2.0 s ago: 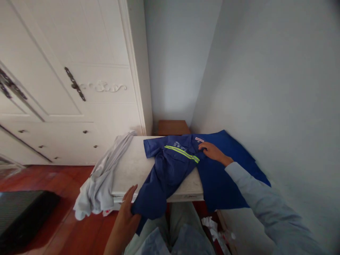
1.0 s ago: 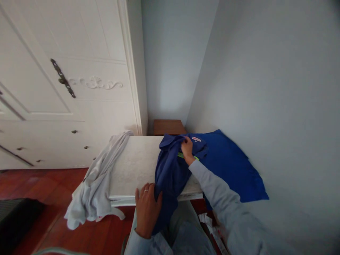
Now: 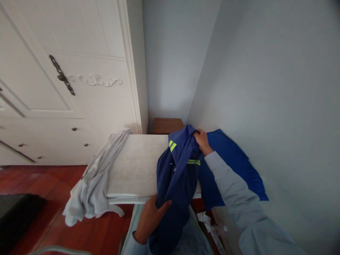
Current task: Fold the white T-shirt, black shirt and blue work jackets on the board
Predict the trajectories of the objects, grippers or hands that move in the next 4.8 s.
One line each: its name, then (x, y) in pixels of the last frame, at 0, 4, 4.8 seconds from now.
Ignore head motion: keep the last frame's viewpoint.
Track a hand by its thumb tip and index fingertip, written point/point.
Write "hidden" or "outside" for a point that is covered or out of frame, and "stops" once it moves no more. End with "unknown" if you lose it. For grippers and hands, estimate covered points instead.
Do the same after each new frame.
navy work jacket with reflective stripe: (178, 177) (106, 170) (104, 173)
right hand: (192, 133)/(191, 133) (135, 123)/(137, 123) (110, 143)/(111, 143)

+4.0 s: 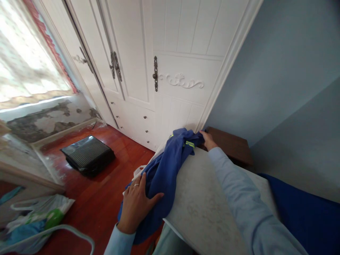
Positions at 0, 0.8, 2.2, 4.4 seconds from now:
navy work jacket with reflective stripe: (162, 174) (160, 176) (176, 173) (176, 173)
left hand: (159, 189)/(145, 172) (150, 188)/(145, 175) outside (218, 234)/(215, 224)
right hand: (198, 130)/(200, 131) (170, 144)/(169, 143) outside unknown

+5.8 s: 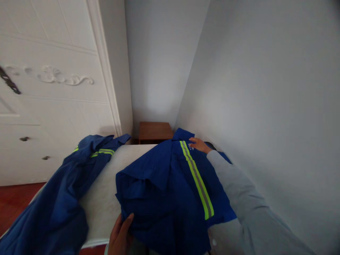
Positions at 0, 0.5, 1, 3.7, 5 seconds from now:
bright blue work jacket with reflective stripe: (173, 193) (175, 194) (177, 197) (231, 198) hidden
left hand: (133, 214)/(130, 207) (135, 208)/(136, 203) (139, 221)/(136, 210) (163, 193)/(167, 193) unknown
right hand: (190, 143)/(189, 137) (223, 169)/(225, 169) (222, 167)/(225, 167) (278, 41)/(275, 52) unknown

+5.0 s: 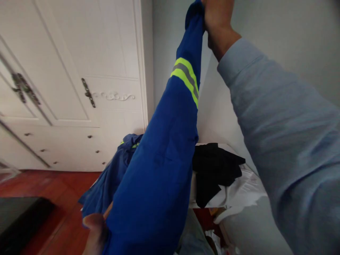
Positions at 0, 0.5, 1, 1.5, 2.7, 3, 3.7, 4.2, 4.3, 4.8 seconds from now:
bright blue work jacket with reflective stripe: hidden (123, 159) (113, 163) (89, 155) (113, 174) (115, 174) stops
black shirt: (214, 169) (214, 169) (214, 169) (214, 169) (214, 169) (214, 169) (210, 169) (204, 167) (203, 168) (204, 181)

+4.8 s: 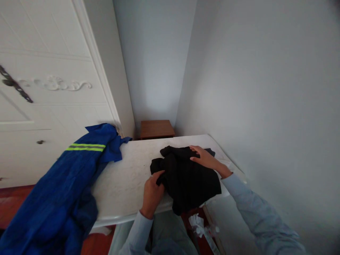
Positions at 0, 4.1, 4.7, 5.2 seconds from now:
black shirt: (187, 177) (24, 222) (81, 176) (99, 157)
right hand: (190, 159)/(187, 149) (148, 120)/(149, 120) (81, 116)/(86, 117) unknown

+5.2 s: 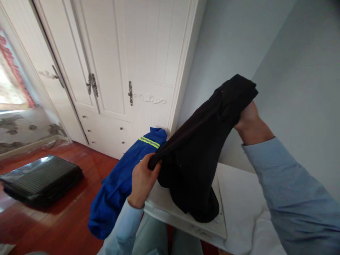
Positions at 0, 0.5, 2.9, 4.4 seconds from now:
black shirt: (197, 152) (189, 195) (128, 159) (156, 157)
white T-shirt: (247, 209) (247, 209) hidden (270, 220)
left hand: (158, 162)/(157, 155) (168, 148)/(173, 139) (110, 192)/(100, 186) (225, 250)/(222, 235)

